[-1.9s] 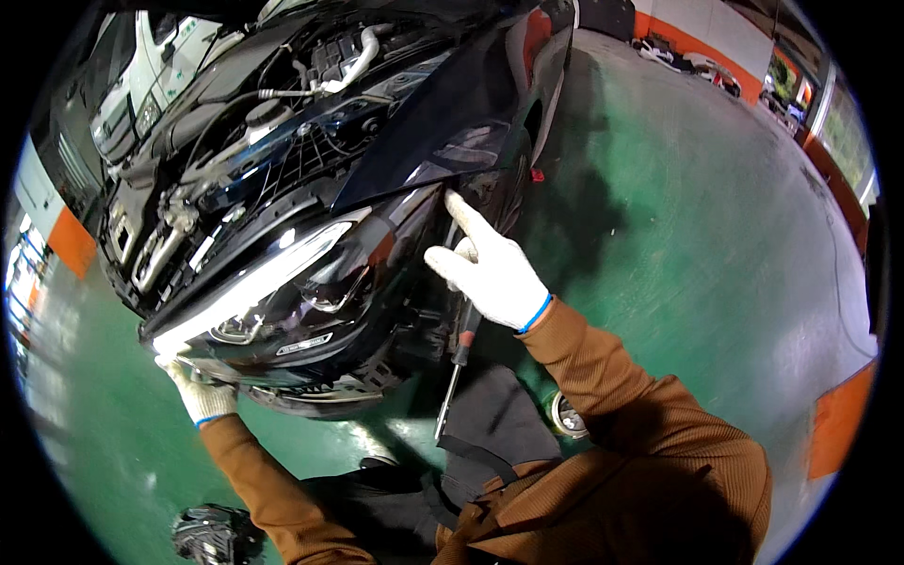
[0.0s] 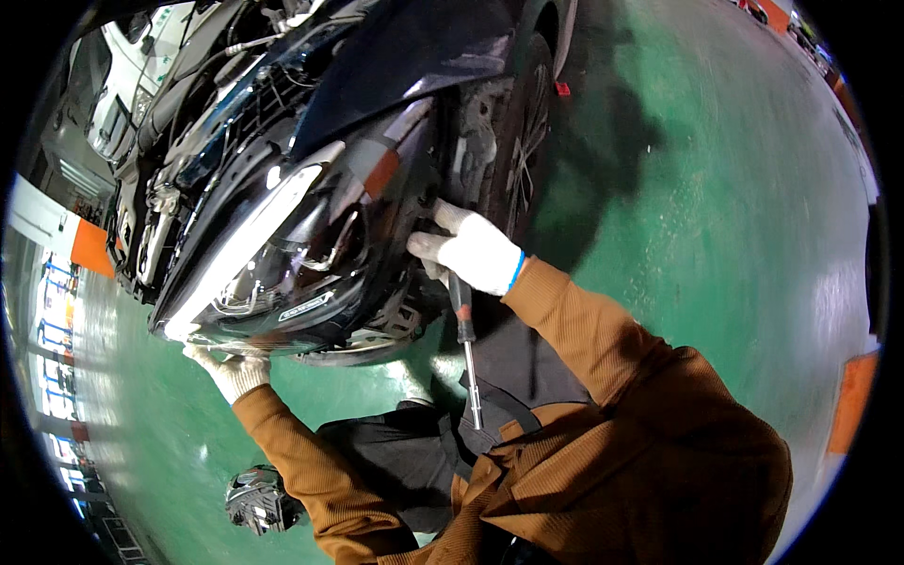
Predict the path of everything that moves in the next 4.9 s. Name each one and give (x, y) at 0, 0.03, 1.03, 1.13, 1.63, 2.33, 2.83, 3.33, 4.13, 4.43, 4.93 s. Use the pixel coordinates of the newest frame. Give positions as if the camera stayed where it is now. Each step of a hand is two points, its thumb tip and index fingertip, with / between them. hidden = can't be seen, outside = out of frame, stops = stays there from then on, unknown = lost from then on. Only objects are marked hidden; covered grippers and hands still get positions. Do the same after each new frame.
lit LED headlight assembly: (290, 254) (290, 256) (308, 248) (304, 245) (319, 248) (286, 256) (284, 260) (254, 233) (272, 247) (278, 251) (286, 260)
open green metal can: (609, 350) (609, 350) (609, 350) (609, 350) (606, 346) (623, 337) stops
left hand: (182, 347)/(207, 319) (182, 345)/(206, 319) (197, 338)/(232, 312) (197, 337)/(232, 309) (195, 342)/(221, 326) (186, 343)/(210, 312) (182, 346)/(205, 316) (175, 345)/(196, 317) (175, 350)/(199, 311) (176, 351)/(201, 308) (174, 345)/(210, 287)
right hand: (410, 242)/(409, 232) (409, 242)/(408, 232) (428, 229)/(429, 241) (432, 224)/(435, 240) (553, 307)/(552, 305) (567, 351)/(566, 346) (423, 206)/(394, 212) (402, 249)/(387, 234) (380, 292)/(384, 226) (391, 291)/(390, 229) (389, 295)/(396, 247)

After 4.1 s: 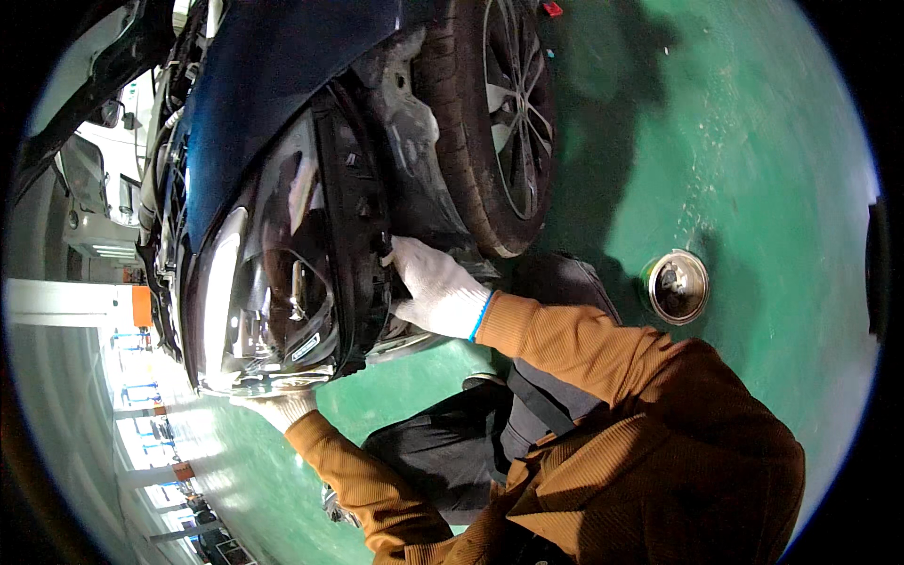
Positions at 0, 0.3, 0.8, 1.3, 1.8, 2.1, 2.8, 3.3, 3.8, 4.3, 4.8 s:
lit LED headlight assembly: (280, 282) (286, 286) (290, 296) (314, 301) (314, 295) (314, 291) (319, 292) (306, 290) stops
left hand: (228, 397)/(242, 354) (229, 399)/(242, 351) (219, 400)/(234, 341) (242, 399)/(250, 366) (246, 393)/(257, 354) (247, 392)/(260, 361) (244, 389)/(264, 367) (239, 389)/(254, 357) (238, 396)/(254, 361) (240, 393)/(265, 354) (245, 392)/(265, 372)
right hand: (391, 303)/(371, 235) (401, 298)/(380, 235) (403, 301)/(397, 248) (404, 304)/(406, 244) (398, 297)/(397, 248) (410, 298)/(398, 255) (418, 292)/(412, 255) (407, 297)/(399, 243) (406, 281)/(384, 228) (400, 282)/(376, 241) (406, 283)/(372, 233)

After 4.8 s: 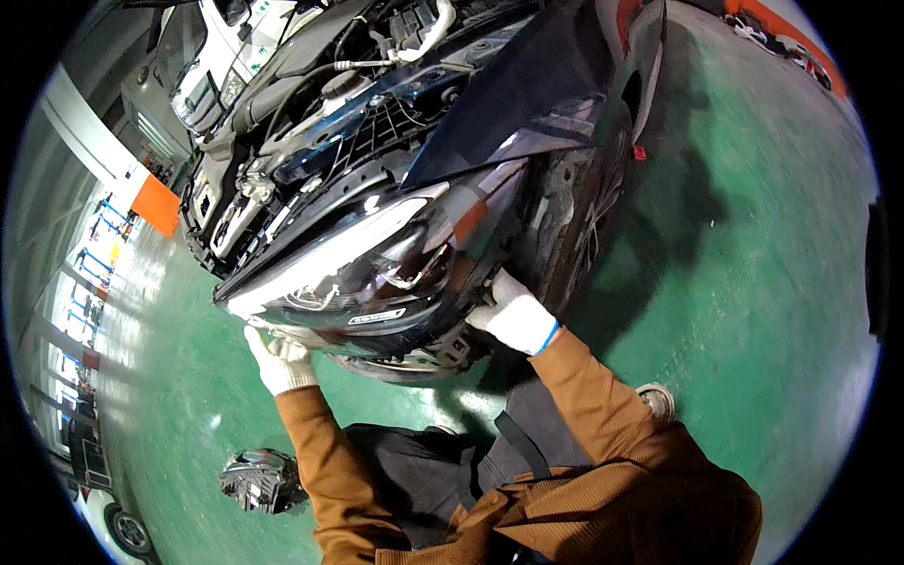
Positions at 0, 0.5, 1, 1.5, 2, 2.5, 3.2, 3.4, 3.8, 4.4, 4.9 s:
lit LED headlight assembly: (367, 275) (380, 269) (386, 267) (368, 275) (390, 282) (368, 286) (372, 282) (374, 276) (370, 271) (385, 260) (411, 256)
left hand: (249, 330)/(272, 324) (386, 127)/(361, 135) (385, 129)/(368, 133) (223, 312)/(221, 299) (277, 343)/(322, 335) (291, 346)/(327, 317) (307, 344)/(329, 337) (296, 340)/(327, 318) (268, 351)/(287, 340) (496, 259)/(478, 151) (510, 276)/(523, 176)
right hand: (467, 312)/(457, 262) (486, 268)/(471, 245) (461, 292)/(457, 256) (463, 300)/(463, 262) (508, 166)/(520, 97) (491, 241)/(501, 173) (559, 183)/(566, 152) (509, 179)/(549, 152) (484, 194)/(547, 160) (528, 201)/(530, 170) (521, 212)/(532, 171)

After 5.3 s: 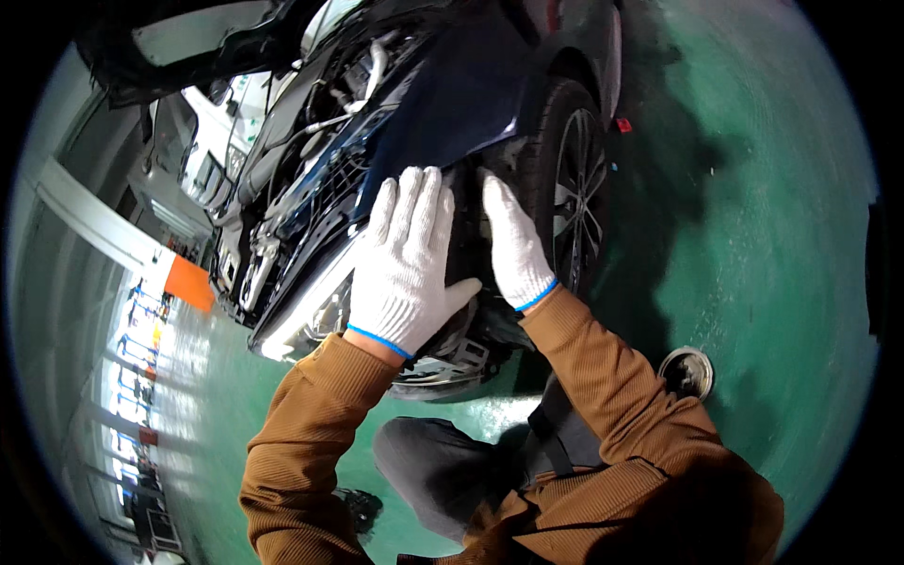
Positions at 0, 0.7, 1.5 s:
lit LED headlight assembly: (346, 290) (360, 308) (353, 318)
left hand: (469, 283)/(442, 193) (343, 381)/(298, 365) (425, 312)/(365, 246)
right hand: (485, 193)/(481, 177) (500, 179)/(479, 164) (514, 164)/(493, 157)

